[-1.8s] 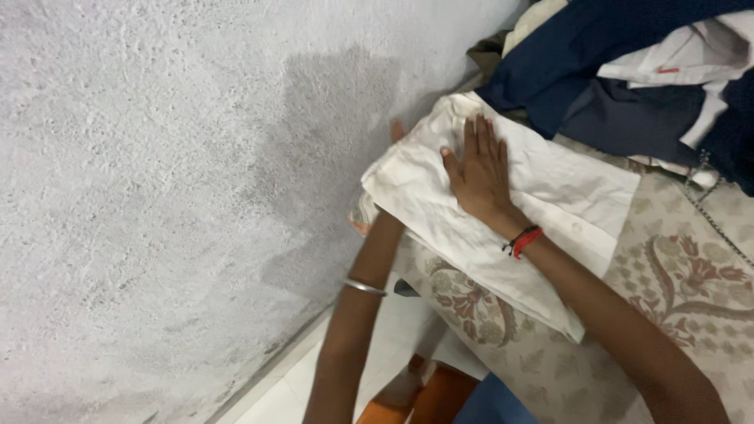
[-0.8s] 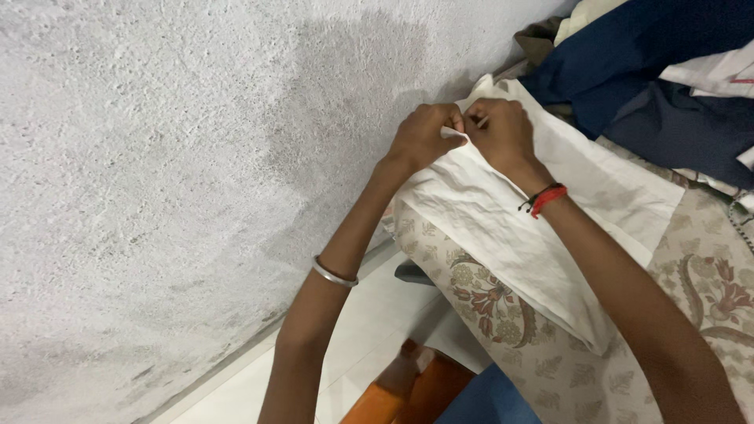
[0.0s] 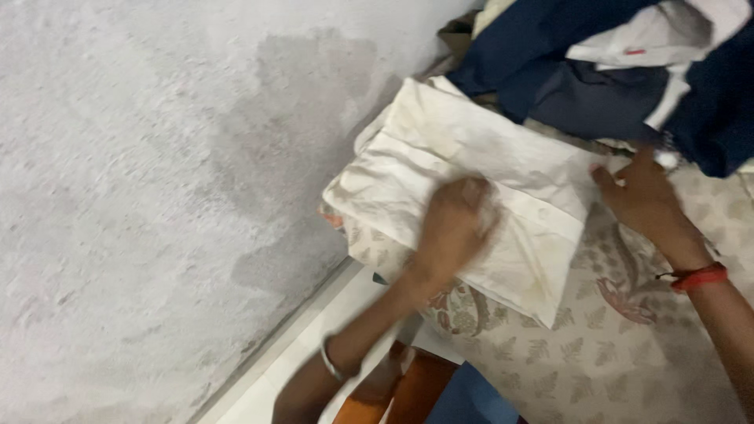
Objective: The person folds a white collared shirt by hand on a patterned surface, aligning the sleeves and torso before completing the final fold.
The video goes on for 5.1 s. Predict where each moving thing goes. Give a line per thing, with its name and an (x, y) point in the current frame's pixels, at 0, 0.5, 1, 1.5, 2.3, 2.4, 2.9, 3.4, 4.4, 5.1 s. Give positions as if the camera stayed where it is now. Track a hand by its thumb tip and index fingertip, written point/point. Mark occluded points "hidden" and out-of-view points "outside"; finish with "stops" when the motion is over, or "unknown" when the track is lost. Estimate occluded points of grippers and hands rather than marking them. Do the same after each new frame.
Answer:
white collared shirt: (465, 188) (467, 193) (577, 243) (682, 315) (588, 258) (582, 254) (548, 238) (546, 223) (547, 229) (548, 241)
left hand: (496, 211)/(484, 185) (536, 294)/(530, 255) (657, 359)/(658, 318) outside (536, 275)/(536, 236) (535, 281)/(524, 232) (477, 239)/(468, 215) (572, 260)/(543, 219) (573, 262)/(550, 223) (554, 232)/(538, 189)
right hand: (596, 169)/(635, 146) (573, 189)/(595, 155) (714, 228)/(724, 196) outside (607, 150)/(597, 139) (592, 151)/(582, 141) (554, 139)/(554, 134) (589, 172)/(569, 154) (618, 171)/(601, 146) (568, 157)/(581, 125)

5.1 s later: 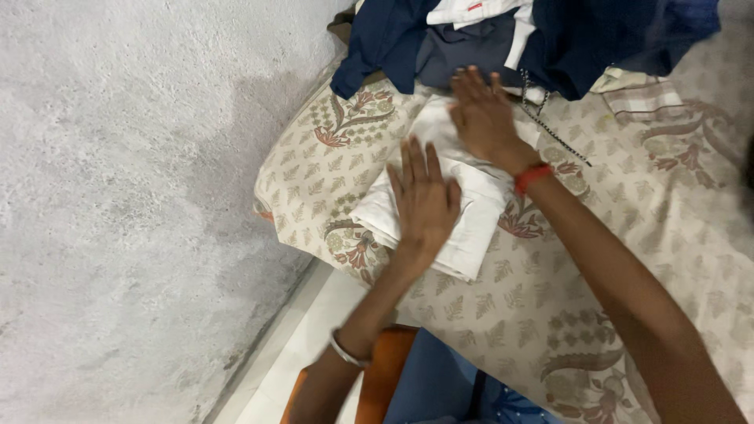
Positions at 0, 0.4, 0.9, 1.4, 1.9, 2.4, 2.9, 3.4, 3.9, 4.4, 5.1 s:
white collared shirt: (448, 186) (448, 190) (445, 190) (444, 190) (439, 189) (525, 149) (506, 193) (502, 194) (511, 192) (518, 201) (515, 199)
left hand: (451, 177)/(428, 143) (466, 142)/(468, 116) (452, 122)/(450, 97) (454, 166)/(446, 144) (453, 172)/(441, 148) (473, 156)/(471, 124) (403, 148)/(438, 146) (421, 160)/(403, 157) (438, 148)/(435, 149) (425, 204)/(411, 211) (414, 214)/(406, 206)
right hand: (453, 110)/(457, 80) (470, 157)/(485, 127) (511, 159)/(533, 135) (532, 170)/(528, 194) (484, 175)/(496, 177) (533, 112)/(565, 82) (514, 236)/(487, 207) (584, 173)/(595, 157) (617, 173)/(616, 167) (601, 221)/(617, 229) (610, 252)/(616, 242)

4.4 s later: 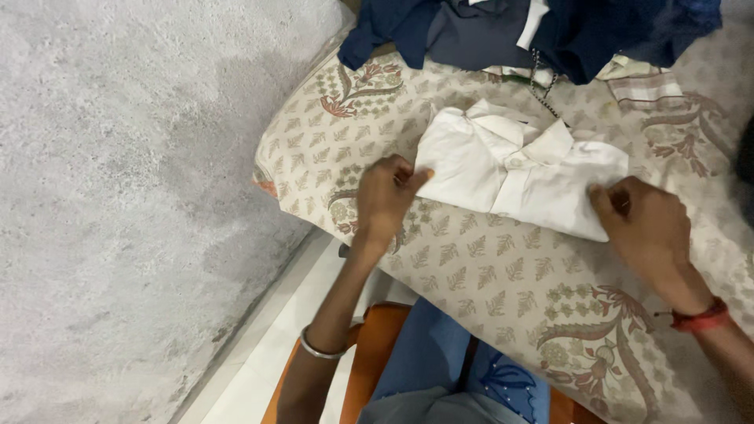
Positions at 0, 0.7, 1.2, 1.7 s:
left hand: (426, 170)/(412, 178) (415, 182)/(407, 175) (438, 181)/(444, 170) (475, 213)/(499, 186)
right hand: (598, 194)/(614, 203) (605, 226)/(611, 216) (576, 217)/(573, 207) (506, 158)/(515, 157)

